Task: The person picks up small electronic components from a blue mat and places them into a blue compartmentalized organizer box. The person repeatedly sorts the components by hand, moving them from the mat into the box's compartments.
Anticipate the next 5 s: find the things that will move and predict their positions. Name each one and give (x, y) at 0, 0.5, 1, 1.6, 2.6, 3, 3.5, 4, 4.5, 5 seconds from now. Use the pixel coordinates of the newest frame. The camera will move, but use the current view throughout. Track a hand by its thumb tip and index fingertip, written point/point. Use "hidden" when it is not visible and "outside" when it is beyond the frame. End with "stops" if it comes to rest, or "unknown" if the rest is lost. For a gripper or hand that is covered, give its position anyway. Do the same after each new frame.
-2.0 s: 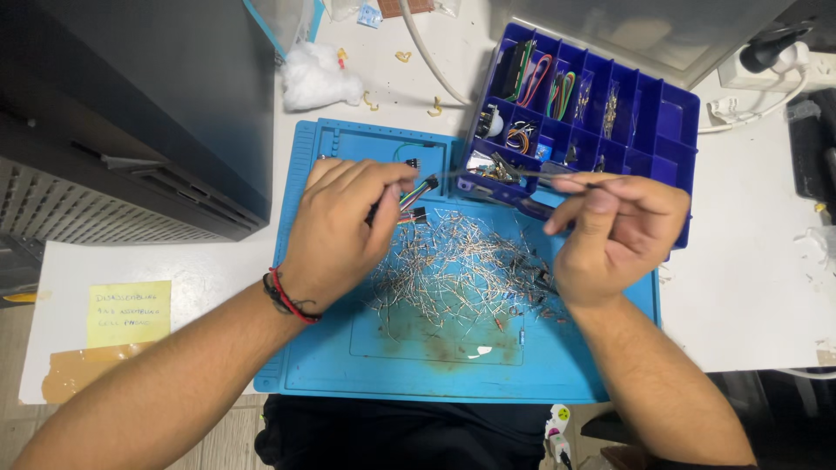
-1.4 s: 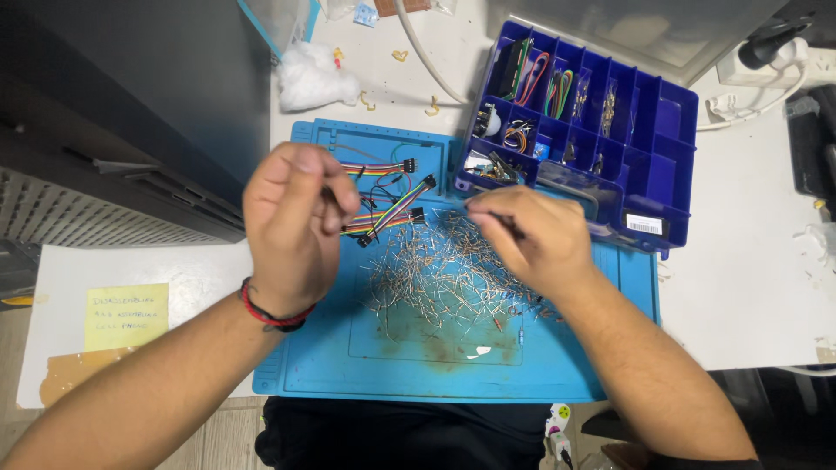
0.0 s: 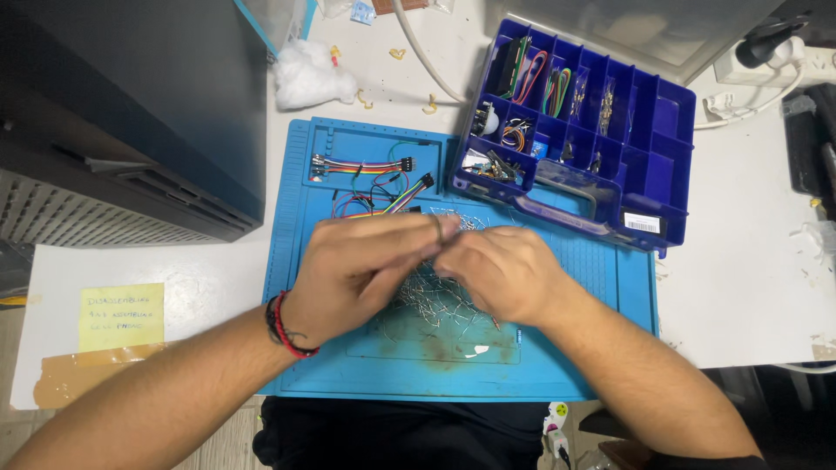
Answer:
brown jumper wire: (438, 228) (452, 248) (455, 264) (456, 284) (450, 254) (454, 252) (448, 250) (452, 249) (445, 255) (457, 240)
left hand: (433, 251)/(454, 241) (441, 262)/(465, 265) (442, 265)/(466, 270) (449, 294)/(461, 286) (445, 256)/(452, 251) (439, 248)/(446, 246) (438, 247)/(440, 236) (444, 249)/(452, 243) (433, 247)/(444, 242) (435, 242)/(447, 231)
right hand: (450, 262)/(443, 263) (463, 247)/(458, 249) (456, 265)/(460, 262) (454, 285)/(462, 280) (455, 261)/(456, 254) (466, 253)/(453, 245) (450, 251)/(451, 242) (453, 254)/(445, 256) (437, 269)/(447, 249) (477, 230)/(469, 231)

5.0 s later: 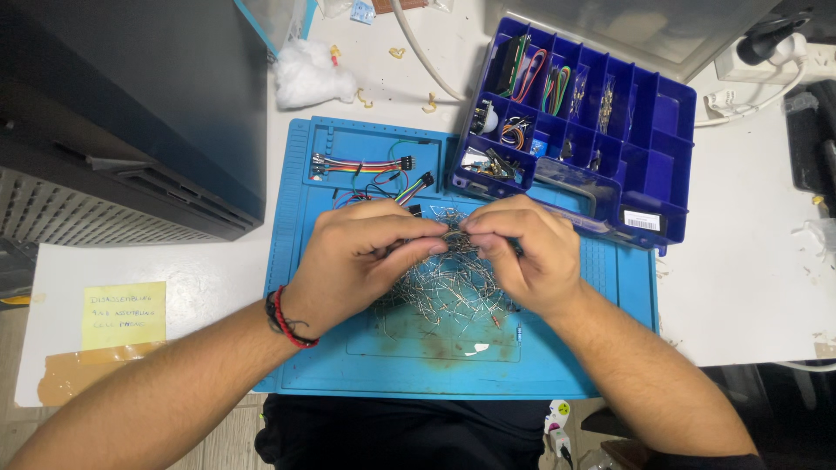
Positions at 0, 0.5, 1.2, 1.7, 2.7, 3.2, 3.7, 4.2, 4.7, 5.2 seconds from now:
brown jumper wire: (456, 238) (450, 233) (536, 134) hidden hidden hidden hidden hidden hidden hidden
black jumper wire: hidden hidden hidden hidden hidden (416, 204) (505, 172) (470, 221) (386, 208) (466, 250)
left hand: (434, 240)/(445, 229) (434, 237)/(455, 226) (432, 237)/(451, 221) (430, 231)/(446, 219) (362, 186)/(344, 211) (407, 212)/(397, 213) (445, 273)/(452, 263) (452, 303)/(466, 310) (354, 179)/(368, 149) (422, 243)/(449, 243)
right hand: (475, 227)/(467, 229) (455, 232)/(454, 229) (555, 124)/(556, 121) (525, 124)/(516, 117) (498, 173)/(513, 128) (435, 236)/(426, 194) (509, 170)/(518, 142) (486, 177)/(492, 156) (419, 295)/(415, 267) (518, 284)/(509, 257)

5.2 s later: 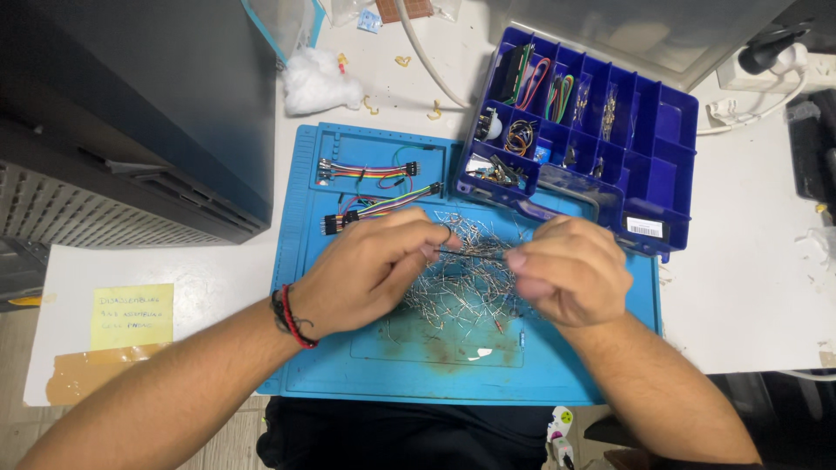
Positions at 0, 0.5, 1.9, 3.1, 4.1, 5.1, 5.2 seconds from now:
black jumper wire: (470, 255) (497, 249) (459, 256) (453, 238) (452, 240) (522, 131) (520, 136)
left hand: (427, 247)/(453, 248) (448, 275)/(468, 284) (440, 269)/(455, 269) (437, 241)/(443, 233) (435, 243)/(450, 237) (406, 215)/(425, 211) (405, 216)/(422, 213)
right hand: (522, 289)/(513, 262) (548, 235)/(537, 217) (445, 264)/(456, 255) (449, 244)/(447, 222) (458, 235)/(453, 235) (537, 130)/(535, 121) (544, 131)/(525, 131)

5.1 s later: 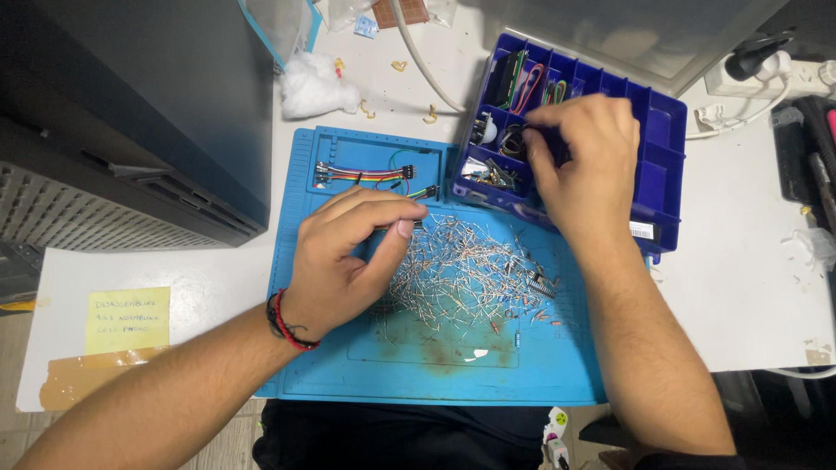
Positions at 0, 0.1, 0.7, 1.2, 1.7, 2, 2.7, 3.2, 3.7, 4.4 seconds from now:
left hand: (405, 218)/(423, 214) (403, 219)/(420, 216) (388, 219)/(413, 221) (376, 217)/(394, 185) (373, 209)/(392, 184) (418, 240)/(421, 222) (431, 249)/(437, 240) (428, 244)/(440, 234) (432, 250)/(438, 244) (431, 246)/(439, 243)
right hand: (531, 135)/(529, 126) (538, 135)/(520, 136) (504, 166)/(511, 132) (416, 298)/(412, 254) (411, 305)/(420, 275) (422, 273)/(431, 267) (443, 250)/(445, 244) (453, 235)/(457, 216) (450, 233)/(457, 217) (448, 228)/(452, 226)

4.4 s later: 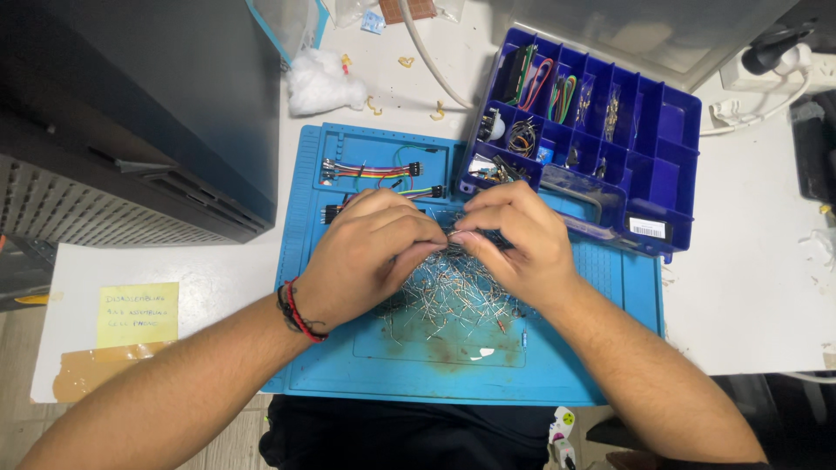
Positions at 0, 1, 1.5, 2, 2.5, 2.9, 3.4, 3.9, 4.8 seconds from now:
small resistor with thin metal leads: (449, 239) (450, 244) (451, 239) (455, 247) (454, 248) (454, 255) (453, 254) (454, 256) hidden
left hand: (436, 242)/(444, 239) (434, 243)/(444, 238) (433, 240)/(444, 233) (440, 248)/(447, 241) (443, 250)/(450, 243) (446, 256)/(449, 251) (442, 250)/(444, 245) (443, 252)/(448, 246) (433, 235)/(435, 229)
right hand: (454, 224)/(457, 222) (460, 232)/(457, 238) (456, 237)/(460, 230) (452, 241)/(459, 245) (450, 244)/(458, 247) (450, 248)/(460, 252) (456, 250)/(466, 253) (458, 255)/(470, 257) (520, 179)/(529, 188)

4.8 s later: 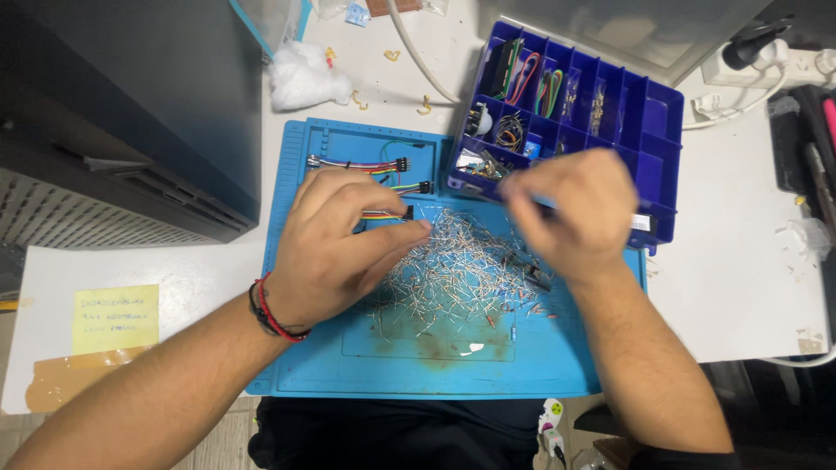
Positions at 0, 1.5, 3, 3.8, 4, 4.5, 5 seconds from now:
small resistor with thin metal leads: hidden (447, 243) (445, 244) (445, 240) (445, 236) (599, 113) hidden
left hand: (422, 233)/(424, 227) (436, 255)/(448, 251) (426, 240)/(432, 238) (418, 241)/(431, 242) (423, 239)/(432, 236) (432, 240)/(430, 225) (423, 243)/(430, 236)
right hand: (508, 176)/(517, 185) (460, 241)/(462, 228) (454, 237)/(453, 237) (451, 234)/(451, 235) (456, 235)/(457, 232) (609, 116)/(613, 124) (598, 116)/(626, 51)

